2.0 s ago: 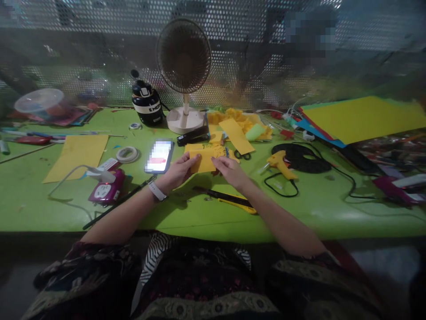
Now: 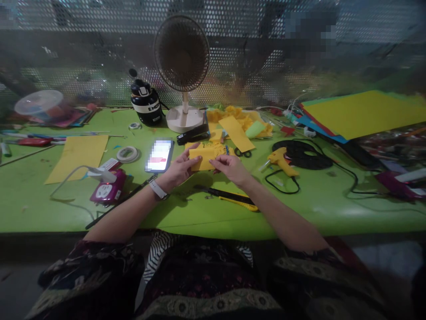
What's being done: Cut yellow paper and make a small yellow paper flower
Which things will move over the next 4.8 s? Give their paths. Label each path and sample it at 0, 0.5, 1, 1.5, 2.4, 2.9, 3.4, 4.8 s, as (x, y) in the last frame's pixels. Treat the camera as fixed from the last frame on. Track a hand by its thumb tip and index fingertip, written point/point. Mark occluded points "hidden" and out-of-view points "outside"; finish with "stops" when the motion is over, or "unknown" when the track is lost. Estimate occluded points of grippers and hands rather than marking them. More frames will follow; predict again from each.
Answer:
small folded yellow paper: (203, 159) (203, 159) (203, 159) (204, 160) (204, 161) (204, 161) (209, 166) (207, 170)
left hand: (201, 157)/(200, 143) (200, 157)/(199, 143) (201, 157)/(199, 142) (202, 159)/(200, 143) (202, 159)/(201, 145) (202, 159)/(201, 144) (208, 168)/(203, 144) (205, 167)/(207, 166)

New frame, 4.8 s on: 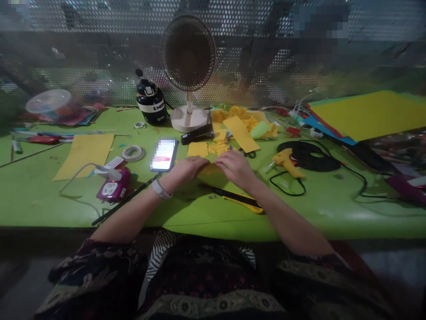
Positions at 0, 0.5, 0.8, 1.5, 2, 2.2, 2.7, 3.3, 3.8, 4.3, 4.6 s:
small folded yellow paper: (210, 170) (211, 160) (211, 166) (193, 154) (196, 173) stops
black and yellow utility knife: (236, 198) (236, 198) (236, 198) (236, 198) (234, 190) (235, 187) (232, 182) stops
left hand: (209, 167)/(211, 166) (201, 159)/(204, 159) (208, 166)/(210, 163) (192, 155)/(193, 158) (195, 186)/(199, 182) (196, 193)/(197, 172) (196, 199)/(200, 175) unknown
right hand: (214, 163)/(211, 165) (219, 157)/(217, 160) (214, 162)/(212, 163) (221, 167)/(219, 168) (239, 196)/(241, 192) (241, 191)/(243, 188) (238, 186)/(238, 184) (236, 185)/(236, 182) (236, 184)/(235, 182) (231, 184)/(230, 181) (226, 185)/(227, 178)

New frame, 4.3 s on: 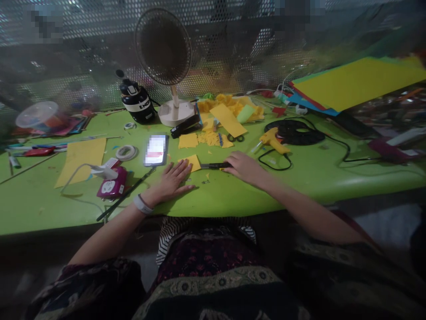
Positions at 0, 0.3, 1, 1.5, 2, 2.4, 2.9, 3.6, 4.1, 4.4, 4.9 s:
black and yellow utility knife: (222, 165) (221, 165) (223, 160) (224, 160) (225, 161) (224, 162) (219, 163) (215, 166) (214, 168) stops
left hand: (192, 187)/(193, 164) (192, 187)/(193, 165) (191, 171)/(199, 160) (189, 167)/(197, 161) (190, 167)/(198, 161) (190, 165)/(197, 158) (188, 163)/(195, 155) (188, 163)/(195, 154) (188, 163)/(195, 155) (188, 164)/(196, 155) (188, 164)/(196, 150)
right hand: (224, 169)/(222, 166) (219, 170)/(220, 164) (226, 165)/(226, 161) (227, 163)/(226, 160) (227, 165)/(226, 162) (225, 167)/(224, 164) (222, 168)/(220, 166) (217, 170)/(216, 168) (219, 173)/(216, 171) (221, 175)/(218, 172) (201, 160)/(202, 154)

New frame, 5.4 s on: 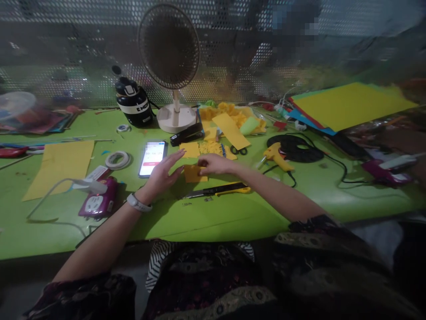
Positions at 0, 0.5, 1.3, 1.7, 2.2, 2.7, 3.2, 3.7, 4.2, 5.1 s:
small folded yellow paper: (194, 173) (207, 135) (211, 134) stops
long yellow paper strip: (231, 131) (231, 131) (231, 129) (234, 125) (229, 129) (176, 165) (183, 170) (186, 164) (185, 159) (191, 164)
left hand: (183, 168)/(186, 151) (184, 169)/(188, 153) (185, 169)/(187, 157) (185, 170)/(188, 155) (186, 165)/(189, 158) (178, 157)/(180, 156) (187, 163)/(189, 162) (181, 160)/(194, 163) (192, 173)/(193, 169) (195, 178)/(197, 170)
right hand: (200, 174)/(199, 169) (209, 141)/(204, 135) (244, 139)/(245, 140) (250, 133)/(249, 135) (234, 129)/(236, 138) (199, 179)/(206, 187) (198, 182)/(188, 182) (195, 172)/(207, 179) (196, 170)/(205, 174) (199, 170)/(204, 177)

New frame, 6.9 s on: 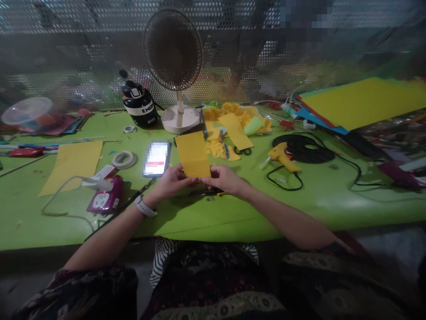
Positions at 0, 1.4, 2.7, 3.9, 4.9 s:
black and yellow utility knife: (218, 190) (218, 190) (218, 192) (226, 169) (226, 173)
long yellow paper strip: (194, 156) (198, 152) (189, 157) (194, 171) (194, 169)
left hand: (198, 181)/(196, 172) (190, 178)/(186, 158) (185, 166)/(180, 166) (192, 173)/(185, 167) (198, 186)/(205, 173)
right hand: (196, 183)/(201, 180) (209, 176)/(212, 180) (224, 198)/(224, 188) (230, 173)/(227, 169) (226, 178)/(226, 173)

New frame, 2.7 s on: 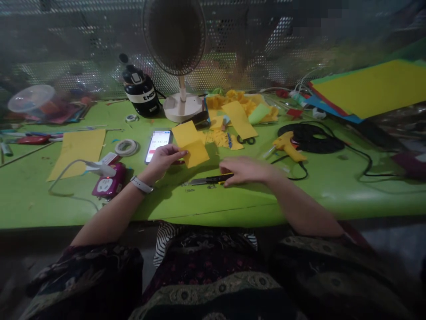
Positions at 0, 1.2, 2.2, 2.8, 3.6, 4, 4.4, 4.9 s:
black and yellow utility knife: (220, 179) (227, 157) (228, 160) (229, 161) (228, 163) (224, 165) (222, 168) (221, 177)
long yellow paper strip: (190, 145) (196, 159) (196, 157) (197, 156) (195, 160) stops
left hand: (186, 153)/(181, 154) (193, 161)/(187, 155) (200, 174)/(207, 161) (201, 175)/(207, 162) (195, 167)/(206, 159) stops
right hand: (225, 186)/(225, 176) (232, 161)/(230, 158) (229, 166)/(228, 162) (229, 167)/(227, 162) (227, 169)/(225, 165) (224, 171)/(222, 167) (222, 173)/(218, 170) (223, 181)/(219, 177)

